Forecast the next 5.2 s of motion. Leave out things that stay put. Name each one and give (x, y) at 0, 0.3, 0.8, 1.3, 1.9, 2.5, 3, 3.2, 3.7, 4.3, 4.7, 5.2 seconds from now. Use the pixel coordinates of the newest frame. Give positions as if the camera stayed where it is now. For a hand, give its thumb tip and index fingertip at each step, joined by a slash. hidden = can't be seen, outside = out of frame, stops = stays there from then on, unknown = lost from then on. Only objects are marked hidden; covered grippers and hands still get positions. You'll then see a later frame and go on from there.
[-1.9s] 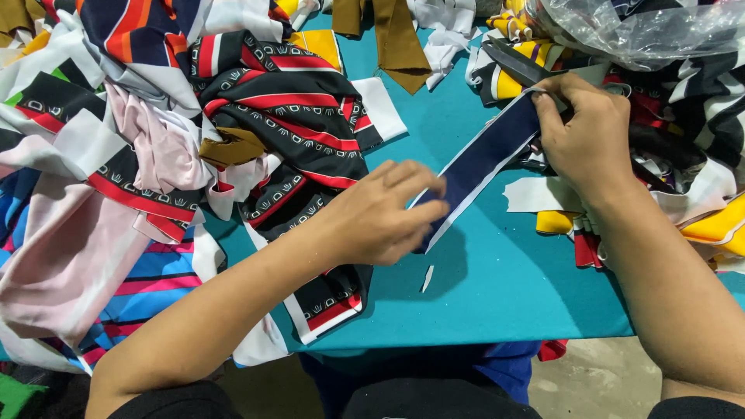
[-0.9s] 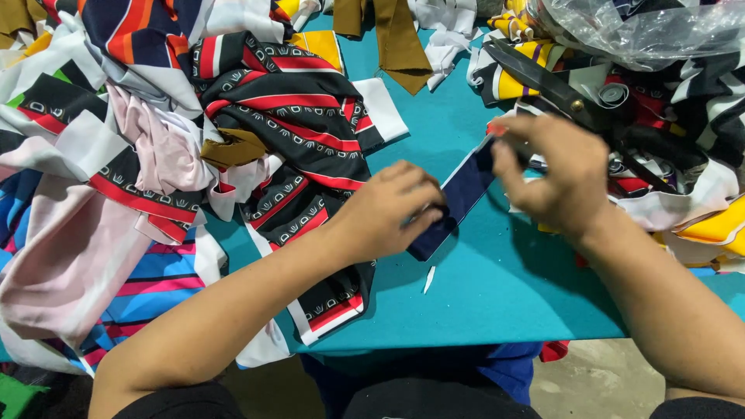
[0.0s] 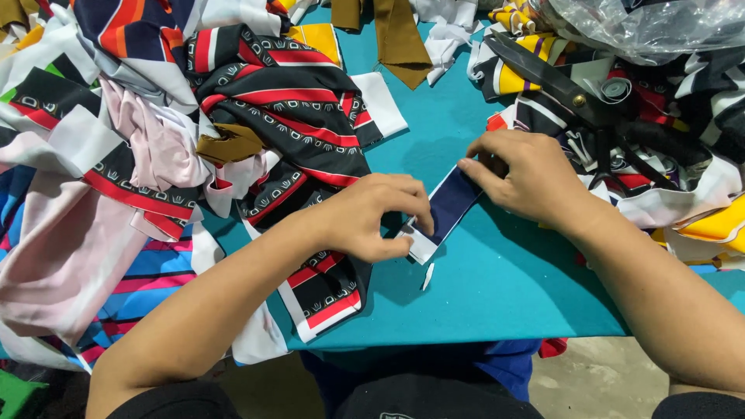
navy fabric strip with white edges: (447, 207) (447, 209) (448, 204) (453, 190) (434, 206) (431, 206) (434, 192) (430, 186) (428, 193) (435, 176) stops
left hand: (415, 235)/(430, 232) (413, 248)/(421, 249) (416, 244)/(419, 242) (431, 233)/(426, 230) (415, 187)/(412, 185) (428, 208)/(439, 158) (426, 193)/(437, 185) (423, 190)/(435, 178) (416, 177)/(428, 169) (424, 182)/(427, 163) (425, 183)/(432, 171) (429, 191)/(432, 174)
right hand: (463, 157)/(467, 156) (461, 173)/(463, 168) (466, 170)/(473, 170) (473, 151)/(477, 150) (431, 211)/(434, 201) (441, 196)/(443, 191) (445, 186)/(443, 182) (442, 191)/(436, 177) (445, 185)/(428, 177) (442, 185)/(436, 169) (446, 188)/(435, 171) (447, 189)/(434, 176)

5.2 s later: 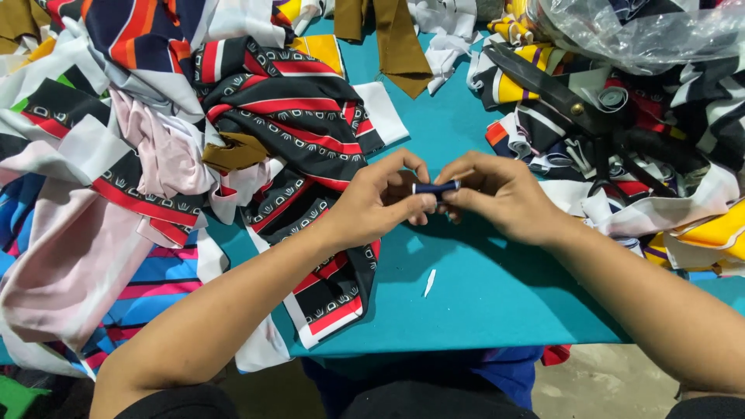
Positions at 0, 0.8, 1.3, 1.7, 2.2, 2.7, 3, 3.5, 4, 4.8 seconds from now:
navy fabric strip with white edges: (435, 187) (542, 103) hidden hidden hidden hidden hidden hidden hidden hidden
black fabric strip with white edges: (612, 99) (612, 99) (612, 99) (612, 99) (612, 99) (612, 99) (612, 99) (588, 128) (505, 206) (466, 213)
left hand: (429, 197)/(432, 180) (435, 204)/(435, 193) (434, 209)/(436, 204) (436, 210)/(437, 202) (449, 212)/(449, 209) (556, 185)/(548, 184) (604, 136)/(613, 116) (585, 114)/(594, 104) (448, 217)/(458, 212) (441, 170)/(433, 146)
right hand: (447, 195)/(434, 182) (551, 127)/(570, 97) (723, 6)/outside (689, 29)/(730, 31) (657, 262)/(666, 209) (657, 272)/(681, 243) (630, 237)/(676, 233) (639, 247)/(638, 236) (552, 217)/(555, 175) (468, 207)/(464, 190)

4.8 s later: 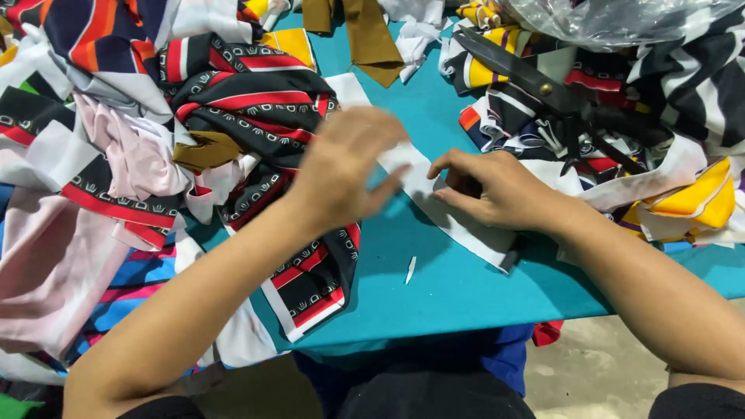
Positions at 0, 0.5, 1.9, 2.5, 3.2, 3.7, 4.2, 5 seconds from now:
black fabric strip with white edges: (436, 198) (418, 170) (470, 119) (453, 172) (449, 185) (415, 184) (428, 161) (429, 181)
left hand: (406, 157)/(395, 132) (348, 106)/(350, 103) (387, 156)/(380, 153) (434, 193)/(413, 145) (429, 199)/(418, 192) (398, 146)/(413, 130) (413, 172)/(442, 150) (432, 233)/(449, 204)
right hand: (439, 193)/(434, 176) (441, 203)/(432, 163) (539, 110)/(521, 85) (500, 155)/(476, 112) (492, 140)/(466, 108) (436, 194)/(427, 170) (438, 189)/(424, 174) (467, 150)/(465, 165)

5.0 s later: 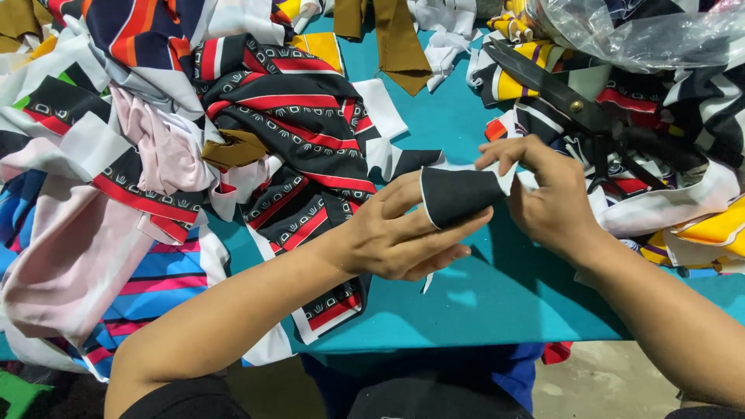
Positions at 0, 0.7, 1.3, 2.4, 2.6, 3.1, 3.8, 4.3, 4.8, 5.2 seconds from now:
black fabric strip with white edges: (456, 193) (445, 137) (475, 206) (454, 209) (452, 198) (432, 159) (457, 230) (443, 211) (461, 207) (456, 214)
left hand: (462, 247)/(483, 220) (390, 127)/(385, 72) (458, 204)/(462, 167) (452, 197)/(468, 186) (444, 182)/(459, 170) (389, 117)/(411, 108) (418, 220)/(468, 184) (402, 193)/(378, 209) (434, 218)/(442, 202) (443, 225)/(443, 208)
right hand: (497, 165)/(494, 180) (508, 198)/(507, 208) (499, 220)/(464, 204) (460, 216)/(450, 158) (454, 211)/(443, 204) (466, 212)/(466, 210) (472, 234)/(459, 238) (470, 206)/(463, 205) (471, 194)/(462, 193) (465, 198)/(459, 195)

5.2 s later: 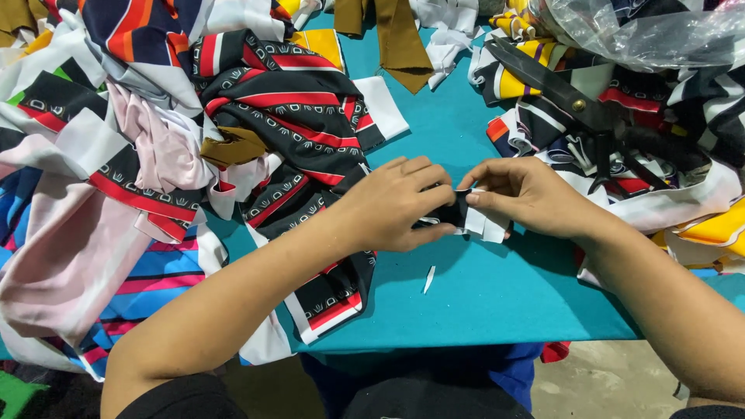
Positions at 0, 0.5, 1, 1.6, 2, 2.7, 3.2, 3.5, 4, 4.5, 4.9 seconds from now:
black fabric strip with white edges: (458, 212) (454, 212) (451, 198) (452, 203) (440, 196) (454, 188) (455, 188) (458, 188) (448, 195) (441, 195) (442, 196)
left hand: (444, 222)/(444, 205) (459, 215)/(449, 204) (449, 188)/(447, 193) (459, 200)/(451, 185) (443, 170)/(443, 168) (459, 183)/(457, 177) (460, 185)/(463, 180) (460, 186)/(465, 173) (461, 179)/(463, 163) (449, 166)/(454, 165) (452, 171)/(456, 160)
right hand: (467, 195)/(460, 192) (459, 210)/(449, 189) (467, 198)/(461, 170) (464, 191)/(455, 189) (477, 176)/(472, 170) (468, 174)/(465, 170) (469, 177)/(467, 170) (468, 173)/(464, 167) (465, 181)/(460, 176) (458, 191)/(458, 181) (467, 179)/(458, 180)

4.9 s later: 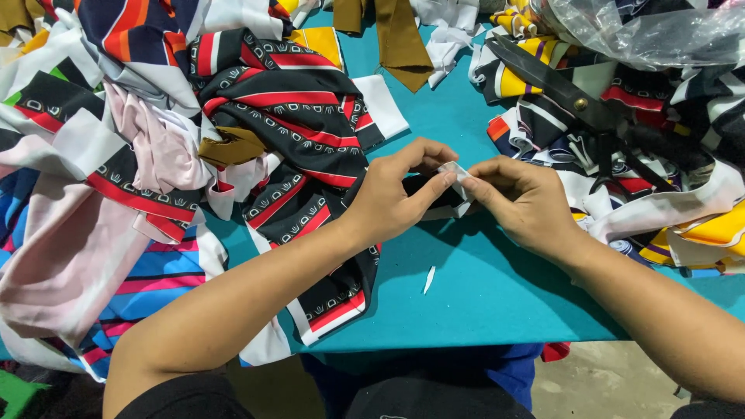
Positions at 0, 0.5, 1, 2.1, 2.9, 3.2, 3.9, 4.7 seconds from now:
black fabric strip with white edges: (442, 196) (448, 195) (499, 134) (477, 160) (446, 186) (452, 200) (475, 207) (476, 167)
left hand: (453, 171)/(457, 159) (456, 186)/(460, 169) (438, 159)/(447, 157) (370, 192)/(362, 185) (350, 238)/(354, 237) (376, 264)/(380, 258) (401, 278)/(420, 241) (394, 236)/(393, 213)
right hand: (468, 179)/(459, 179) (466, 181)/(465, 184) (577, 105)/(576, 111) (590, 108)/(592, 106) (539, 121)/(537, 116) (532, 126)/(534, 120) (545, 119)/(542, 116) (564, 119)/(566, 117)

